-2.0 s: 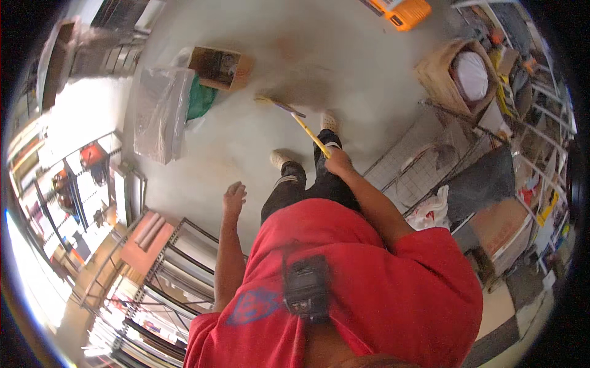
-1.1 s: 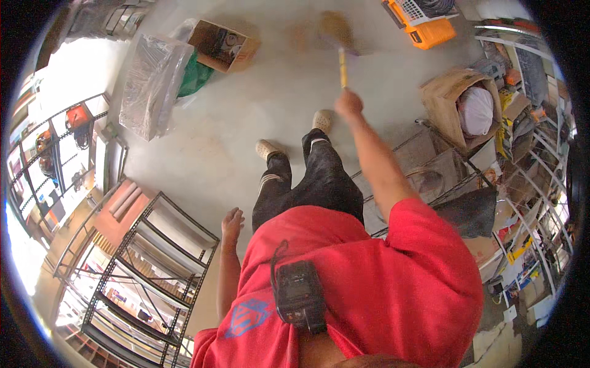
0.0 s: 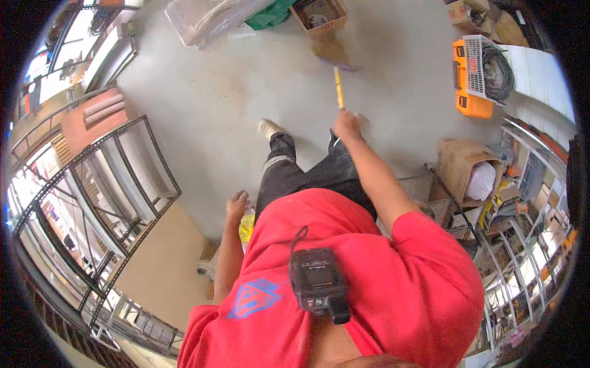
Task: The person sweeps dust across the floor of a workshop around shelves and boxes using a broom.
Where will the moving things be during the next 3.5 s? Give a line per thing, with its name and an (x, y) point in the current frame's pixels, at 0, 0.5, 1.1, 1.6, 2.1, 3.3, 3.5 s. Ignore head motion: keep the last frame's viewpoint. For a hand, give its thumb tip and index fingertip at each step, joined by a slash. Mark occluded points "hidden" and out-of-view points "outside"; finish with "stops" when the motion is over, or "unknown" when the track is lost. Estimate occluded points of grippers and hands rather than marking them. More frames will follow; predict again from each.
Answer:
yellow-handled broom: (337, 76) (354, 88) (257, 70) (258, 83) (301, 109) (225, 142) (217, 112)
left hand: (243, 194)/(243, 192) (203, 192)/(205, 189) (216, 206)/(219, 204) (212, 199)/(216, 197) (211, 201)/(215, 199) (252, 200)/(258, 199) (258, 206)/(264, 205)
right hand: (340, 117)/(342, 112) (370, 136)/(375, 130) (252, 93)/(259, 94) (287, 114)/(288, 112) (305, 109)/(307, 113) (253, 130)/(258, 128) (234, 89)/(235, 90)

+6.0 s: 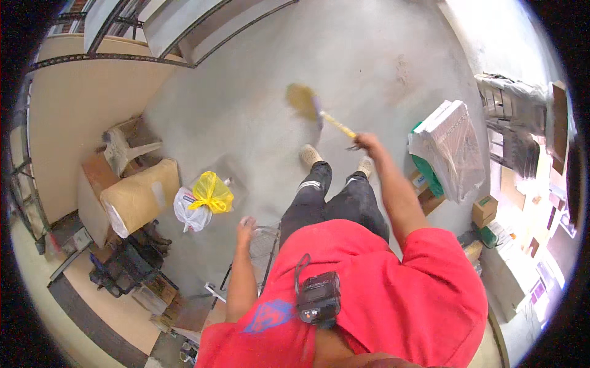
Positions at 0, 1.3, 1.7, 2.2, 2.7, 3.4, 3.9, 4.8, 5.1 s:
yellow-handled broom: (327, 118) (357, 57) (340, 56) (352, 75) (375, 37) (364, 18) (400, 3) outside outside
left hand: (252, 218)/(252, 217) (271, 208)/(269, 209) (260, 164)/(258, 162) (250, 146)/(246, 143) (228, 102)/(228, 104) (238, 68)/(234, 72) (275, 24)/(270, 29) outside outside
right hand: (356, 140)/(352, 141) (386, 76)/(385, 79) (361, 99)/(362, 103) (375, 101)/(374, 104) (377, 67)/(377, 68) (380, 37)/(378, 40) (393, 21)/(392, 21) outside outside

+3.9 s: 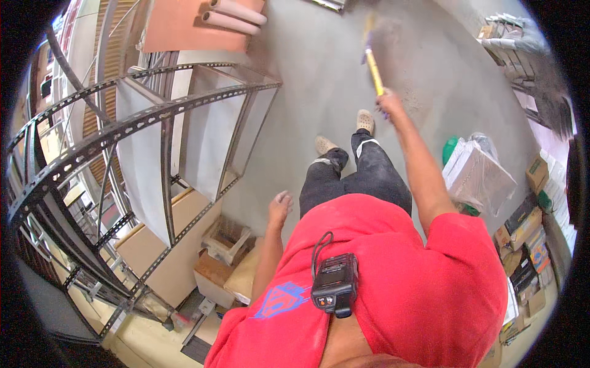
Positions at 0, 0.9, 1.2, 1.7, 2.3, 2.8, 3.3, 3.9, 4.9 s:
yellow-handled broom: (372, 61) (310, 38) (294, 12) (364, 34) outside (349, 16) outside (428, 28) (439, 49)
left hand: (287, 196)/(286, 192) (242, 148)/(244, 148) (229, 156)/(232, 155) (236, 143)/(239, 143) (235, 120)/(238, 121) (261, 104)/(262, 106) (252, 97)/(253, 101) (259, 55)/(260, 56) outside
right hand: (376, 99)/(375, 93) (331, 71)/(331, 70) (298, 29)/(299, 33) (370, 62)/(370, 61) (324, 11)/(323, 12) (369, 55)/(368, 49) (411, 7)/(408, 9) (420, 83)/(427, 80) (414, 36)/(412, 41)

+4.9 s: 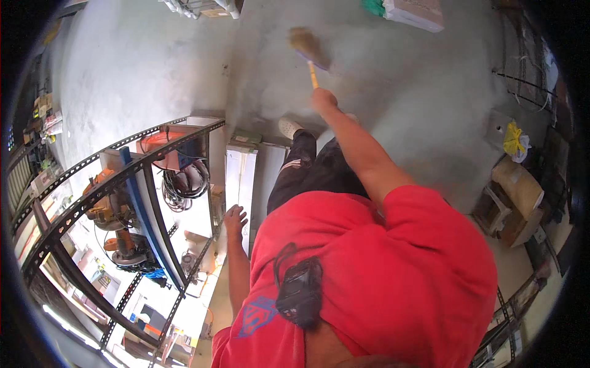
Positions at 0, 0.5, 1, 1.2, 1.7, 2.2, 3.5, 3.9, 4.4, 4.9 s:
yellow-handled broom: (312, 68) (370, 73) (376, 101) (324, 98) (363, 83) (314, 76) (312, 107) (205, 94) (399, 72) (331, 18)
left hand: (238, 208)/(238, 205) (245, 200)/(245, 198) (247, 198)/(247, 196) (249, 195)/(249, 192) (249, 195)/(249, 192) (243, 202)/(244, 200) (236, 183)/(238, 182) (245, 204)/(247, 201) (224, 164)/(226, 163) (238, 111)/(240, 115)
right hand: (314, 98)/(319, 96) (387, 118)/(390, 110) (373, 126)/(375, 129) (328, 128)/(332, 125) (386, 126)/(384, 120) (308, 96)/(315, 99) (297, 124)/(297, 126) (232, 116)/(234, 115) (406, 101)/(404, 102) (337, 44)/(342, 47)

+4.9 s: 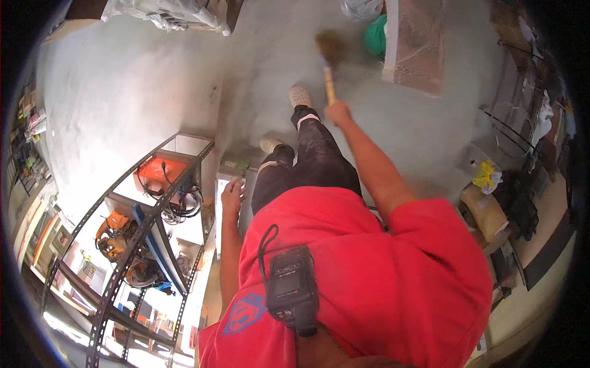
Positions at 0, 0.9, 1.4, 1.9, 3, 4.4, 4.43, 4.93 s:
yellow-handled broom: (329, 75) (243, 82) (343, 41) (221, 95) (259, 142) (287, 156) (280, 153) (168, 100)
left hand: (238, 183)/(239, 180) (261, 196)/(263, 194) (261, 186)/(264, 185) (254, 206)/(256, 202) unknown
right hand: (330, 108)/(334, 108) (280, 97)/(281, 92) (356, 69)/(357, 70) (265, 92)/(267, 91) (280, 110)/(283, 108) (295, 127)/(296, 125) (286, 122)/(287, 121) (211, 127)/(212, 126)

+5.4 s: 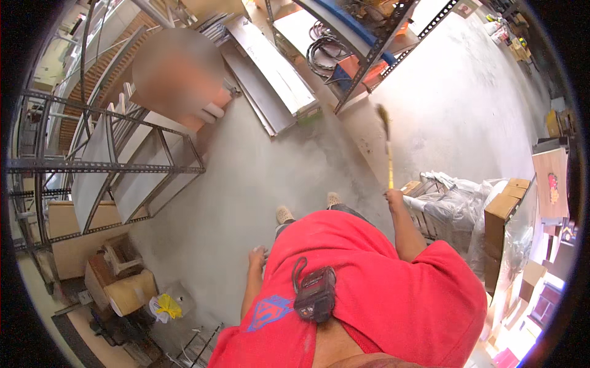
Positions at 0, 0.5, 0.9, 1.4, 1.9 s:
yellow-handled broom: (388, 150) (439, 119) (363, 134) (330, 166) (289, 173)
left hand: (261, 249)/(261, 247) (254, 259)/(252, 259) (252, 265)/(251, 265) (269, 241)/(270, 243) (283, 264)/(285, 267)
right hand: (381, 191)/(380, 193) (408, 140)/(408, 144) (383, 175)/(386, 173) (367, 176)/(374, 174) (325, 163)/(332, 155)

